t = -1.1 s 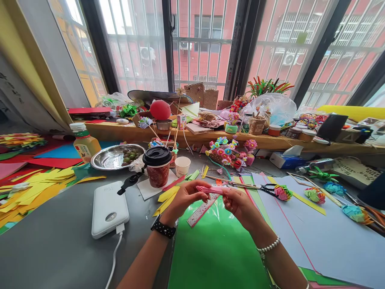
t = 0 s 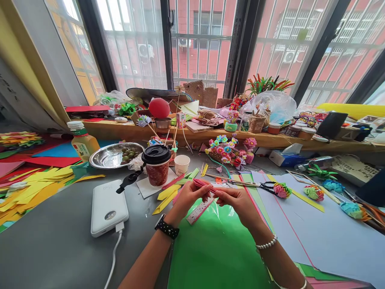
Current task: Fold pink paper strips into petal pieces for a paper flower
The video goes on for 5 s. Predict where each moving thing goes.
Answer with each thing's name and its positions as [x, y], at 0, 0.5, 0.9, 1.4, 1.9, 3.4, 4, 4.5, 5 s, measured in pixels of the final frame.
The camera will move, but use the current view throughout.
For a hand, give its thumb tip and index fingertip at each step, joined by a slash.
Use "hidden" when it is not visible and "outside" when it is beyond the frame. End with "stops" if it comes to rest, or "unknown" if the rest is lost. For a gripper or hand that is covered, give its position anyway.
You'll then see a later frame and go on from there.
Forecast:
folded pink paper strip: [204, 185] [204, 184] [203, 183] [203, 184] [202, 184] [177, 179] [197, 186] [170, 190] [177, 180]
yellow paper strip: [168, 192] [168, 192] [168, 192] [168, 192] [168, 192] [185, 178] [214, 194] [216, 193] [210, 200]
yellow paper strip: [165, 203] [165, 203] [165, 203] [165, 203] [165, 203] [165, 203] [165, 203] [172, 202] [181, 193]
left hand: [212, 187]/[213, 190] [209, 183]/[209, 188] [209, 182]/[208, 187] [210, 183]/[210, 188] [213, 186]/[213, 191] [185, 184]/[181, 188] [204, 190]/[199, 198] [170, 204]/[168, 203] [185, 186]/[181, 190]
right hand: [218, 193]/[211, 190] [218, 194]/[215, 187] [219, 194]/[215, 191] [218, 191]/[214, 187] [215, 193]/[212, 200] [209, 197]/[204, 200] [217, 190]/[214, 190] [218, 189]/[215, 189] [212, 195]/[207, 196]

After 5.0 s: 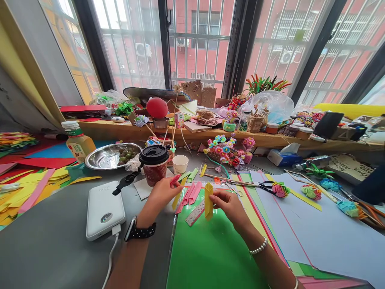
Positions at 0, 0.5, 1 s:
folded pink paper strip: [175, 181] [192, 182] [197, 184]
yellow paper strip: [209, 201] [206, 210] [218, 211]
yellow paper strip: [179, 194] [207, 187] [210, 195]
left hand: [184, 187]/[179, 191] [207, 184]/[204, 190] [211, 188]/[207, 198]
right hand: [210, 196]/[206, 197] [208, 202]/[204, 206] [215, 199]/[207, 200]

